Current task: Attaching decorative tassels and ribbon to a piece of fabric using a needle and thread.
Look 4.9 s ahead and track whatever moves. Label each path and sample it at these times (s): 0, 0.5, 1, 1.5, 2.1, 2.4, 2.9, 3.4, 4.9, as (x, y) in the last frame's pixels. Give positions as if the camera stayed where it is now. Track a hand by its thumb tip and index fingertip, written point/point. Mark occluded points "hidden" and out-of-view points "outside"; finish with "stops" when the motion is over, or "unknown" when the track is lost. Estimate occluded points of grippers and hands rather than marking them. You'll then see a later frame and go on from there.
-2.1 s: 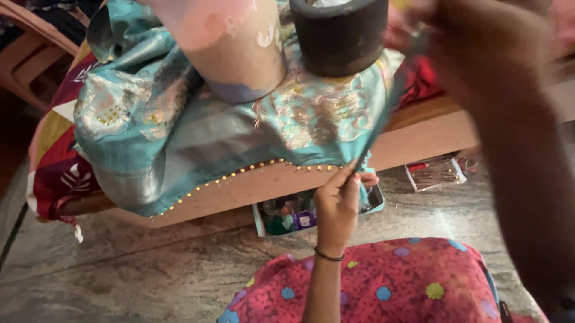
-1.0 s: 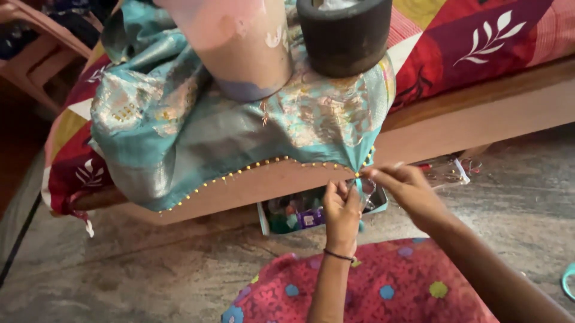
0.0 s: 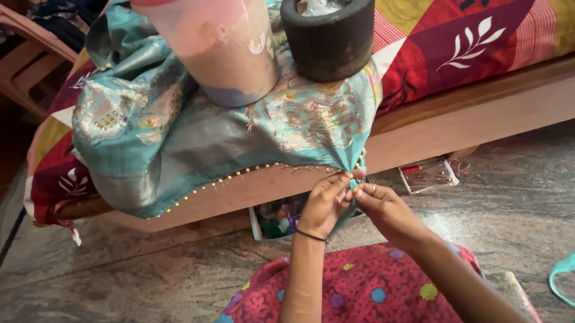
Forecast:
turquoise thread tassel: (354, 186) (375, 207) (362, 215) (351, 192) (356, 187) (366, 198) (363, 197) (351, 204) (349, 202)
dark brown comb: hidden hidden hidden hidden hidden hidden outside (571, 251) (389, 200)
left hand: (343, 175)/(359, 176) (343, 174)/(356, 175) (346, 182)/(354, 179) (346, 190)/(358, 190) (348, 180)/(359, 177) (355, 180)/(365, 177) (346, 178)/(361, 181) (338, 175)/(352, 176) (339, 175)/(350, 175)
right hand: (358, 190)/(348, 199) (388, 205)/(372, 221) (371, 235)/(367, 249) (363, 176)/(355, 176) (357, 189)/(352, 185) (381, 206)/(378, 197) outside (561, 256)/(520, 253) (389, 209)/(378, 200)

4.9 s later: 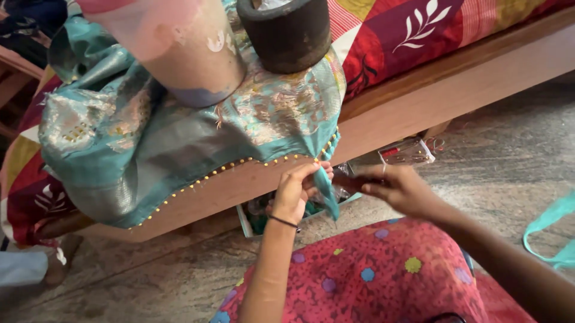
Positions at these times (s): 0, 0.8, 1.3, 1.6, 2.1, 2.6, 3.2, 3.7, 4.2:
turquoise thread tassel: (326, 191) (335, 197) (322, 176) (327, 205) (320, 183) (331, 203) (326, 192) (329, 187) (324, 202)
dark brown comb: (358, 184) (344, 190) (360, 279) stops
left hand: (313, 166)/(324, 166) (321, 173)/(334, 172) (325, 180)/(331, 180) (322, 185)/(326, 185) (317, 185)/(317, 171) (325, 179)/(332, 178) (325, 183)/(328, 179) (314, 175)/(319, 166) (320, 173)/(326, 170)
right hand: (362, 193)/(352, 186) (354, 192)/(341, 193) (358, 190)/(350, 186) (321, 171)/(314, 175) (324, 177)/(316, 182) (335, 178)/(329, 169) (330, 168)/(328, 169) (327, 177)/(320, 179) (331, 185)/(323, 179)

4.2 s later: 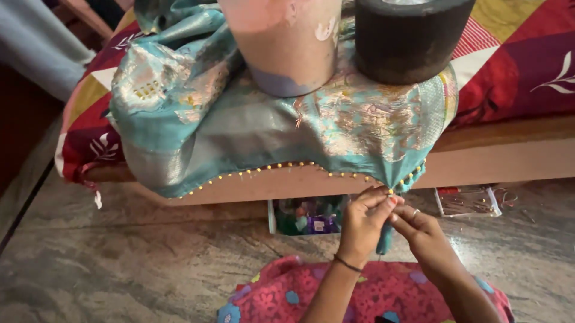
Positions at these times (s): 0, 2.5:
turquoise thread tassel: (385, 233) (398, 217)
right hand: (397, 216)/(388, 206) outside

